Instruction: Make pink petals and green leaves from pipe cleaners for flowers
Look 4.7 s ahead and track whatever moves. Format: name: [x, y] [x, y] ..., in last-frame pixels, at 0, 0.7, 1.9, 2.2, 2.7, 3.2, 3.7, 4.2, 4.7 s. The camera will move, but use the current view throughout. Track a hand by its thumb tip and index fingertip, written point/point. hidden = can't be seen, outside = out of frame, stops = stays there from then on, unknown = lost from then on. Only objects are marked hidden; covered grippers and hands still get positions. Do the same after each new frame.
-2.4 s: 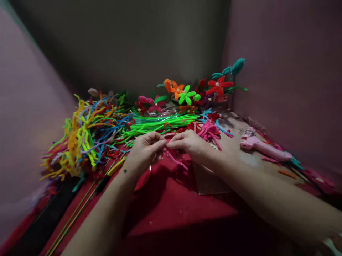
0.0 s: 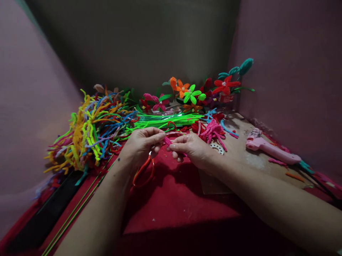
pink pipe cleaner petal: [168, 142] [172, 144] [176, 134] [175, 136] [174, 138] [175, 139] [175, 132] stops
left hand: [167, 134]/[165, 137] [172, 142]/[168, 146] [176, 144]/[178, 146] [170, 142]/[171, 145] [171, 145]/[169, 147] [170, 147]/[170, 147] [173, 138]/[167, 132] [179, 145]/[174, 149] [179, 139]/[173, 144]
right hand: [169, 147]/[171, 152] [170, 146]/[170, 151] [179, 140]/[181, 144] [179, 142]/[181, 146] [179, 144]/[181, 151] [177, 146]/[177, 150] [176, 137]/[175, 139] [174, 141]/[177, 146] [173, 140]/[177, 147]

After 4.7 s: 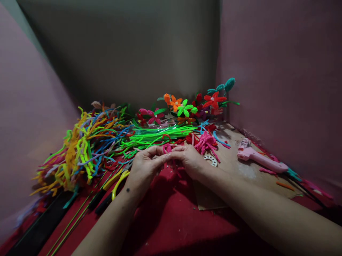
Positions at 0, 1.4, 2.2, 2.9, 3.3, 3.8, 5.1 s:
pink pipe cleaner petal: [168, 149] [169, 148] [166, 155] [169, 153] [171, 154] [170, 158] [167, 150]
left hand: [171, 154]/[167, 159] [171, 157]/[168, 156] [171, 166]/[166, 157] [166, 165]/[164, 164] [171, 158]/[169, 162] [173, 157]/[173, 166] [166, 150]/[165, 151]
right hand: [166, 155]/[171, 161] [168, 154]/[171, 158] [168, 161]/[172, 163] [169, 155]/[172, 156] [169, 156]/[170, 157] [170, 147]/[172, 152] [163, 166]/[170, 168]

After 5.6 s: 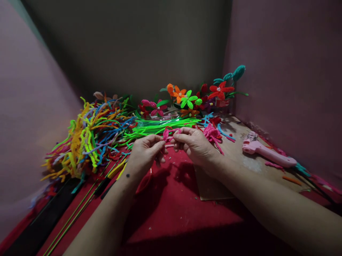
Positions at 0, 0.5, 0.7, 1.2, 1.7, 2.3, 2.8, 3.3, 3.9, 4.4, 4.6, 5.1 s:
pink pipe cleaner petal: [167, 137] [169, 138] [169, 139] [170, 138] [169, 140] [169, 141] [170, 147] [172, 148] [174, 143] stops
left hand: [167, 142]/[167, 145] [173, 145]/[171, 146] [173, 145]/[172, 144] [175, 147]/[173, 140] [177, 149]/[176, 147] [174, 148]/[176, 148] [176, 154]/[171, 160] [172, 158]/[170, 160] [169, 156]/[165, 158] [165, 150]/[163, 156] [163, 149]/[162, 155] [177, 147]/[173, 152]
right hand: [173, 137]/[177, 138] [173, 140]/[177, 140] [172, 141]/[177, 141] [173, 144]/[174, 148] [172, 146]/[176, 150] [170, 142]/[173, 145] [168, 156]/[168, 148] [172, 154]/[173, 152] [170, 145]/[173, 147] [170, 143]/[174, 142] stops

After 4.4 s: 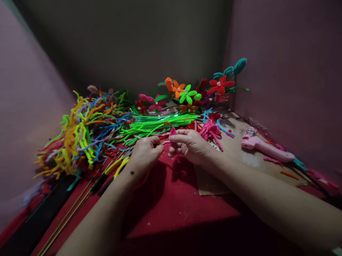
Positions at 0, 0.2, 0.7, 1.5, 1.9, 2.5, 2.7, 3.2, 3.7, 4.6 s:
pink pipe cleaner petal: [173, 135] [173, 135] [171, 136] [171, 137] [171, 137] [173, 134] [170, 135] [169, 136] [164, 132] [166, 135]
left hand: [163, 146]/[161, 152] [161, 145]/[160, 150] [175, 142]/[171, 148] [171, 145]/[171, 146] [170, 144]/[169, 148] [170, 141]/[171, 143] [170, 140]/[170, 142] [166, 141]/[170, 143] [166, 138]/[167, 140] [165, 135]/[163, 134]
right hand: [168, 138]/[172, 138] [170, 136]/[174, 137] [171, 137]/[172, 138] [173, 144]/[174, 145] [173, 143]/[173, 144] [173, 141]/[174, 142] [172, 140]/[172, 143] [169, 140]/[170, 144] [167, 138]/[169, 139] [168, 141]/[168, 144]

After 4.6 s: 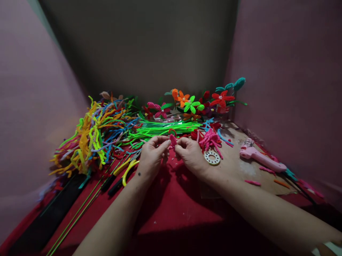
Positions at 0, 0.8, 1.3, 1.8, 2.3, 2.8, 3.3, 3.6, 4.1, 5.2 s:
pink pipe cleaner petal: [173, 142] [172, 150] [175, 143] [175, 144] [172, 150] [174, 150] [174, 150] [173, 148] [173, 151] [178, 145]
left hand: [174, 142]/[170, 141] [174, 143]/[173, 149] [178, 154]/[174, 157] [176, 156]/[177, 158] [174, 146]/[173, 148] [176, 146]/[174, 152] [174, 145]/[175, 146] [171, 140]/[172, 147] [175, 146]/[175, 148] [175, 155]/[173, 159]
right hand: [174, 147]/[174, 150] [168, 155]/[172, 161] [172, 148]/[177, 156] [172, 149]/[177, 156] [171, 157]/[176, 161] [172, 156]/[176, 160] [173, 158]/[177, 161] [173, 155]/[177, 159] [172, 157]/[179, 161] [174, 150]/[179, 154]

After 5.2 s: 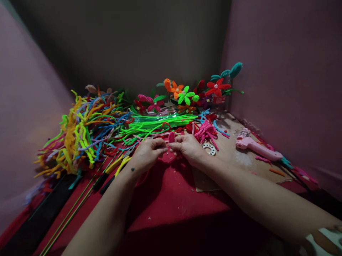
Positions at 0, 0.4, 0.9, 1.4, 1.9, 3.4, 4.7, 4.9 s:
pink pipe cleaner petal: [172, 139] [172, 139] [173, 138] [181, 130] [181, 132] [183, 128] [174, 134] [172, 137]
left hand: [168, 150]/[167, 154] [168, 149]/[169, 153] [172, 147]/[170, 150] [181, 144]/[178, 146] [180, 145]/[178, 149] [180, 144]/[177, 142] [171, 145]/[171, 145] [173, 152]/[173, 152]
right hand: [167, 145]/[172, 149] [167, 145]/[174, 149] [167, 145]/[173, 148] [173, 133]/[177, 134] [173, 135]/[178, 138] [175, 129]/[180, 132] [173, 138]/[175, 142] [175, 141]/[176, 145]

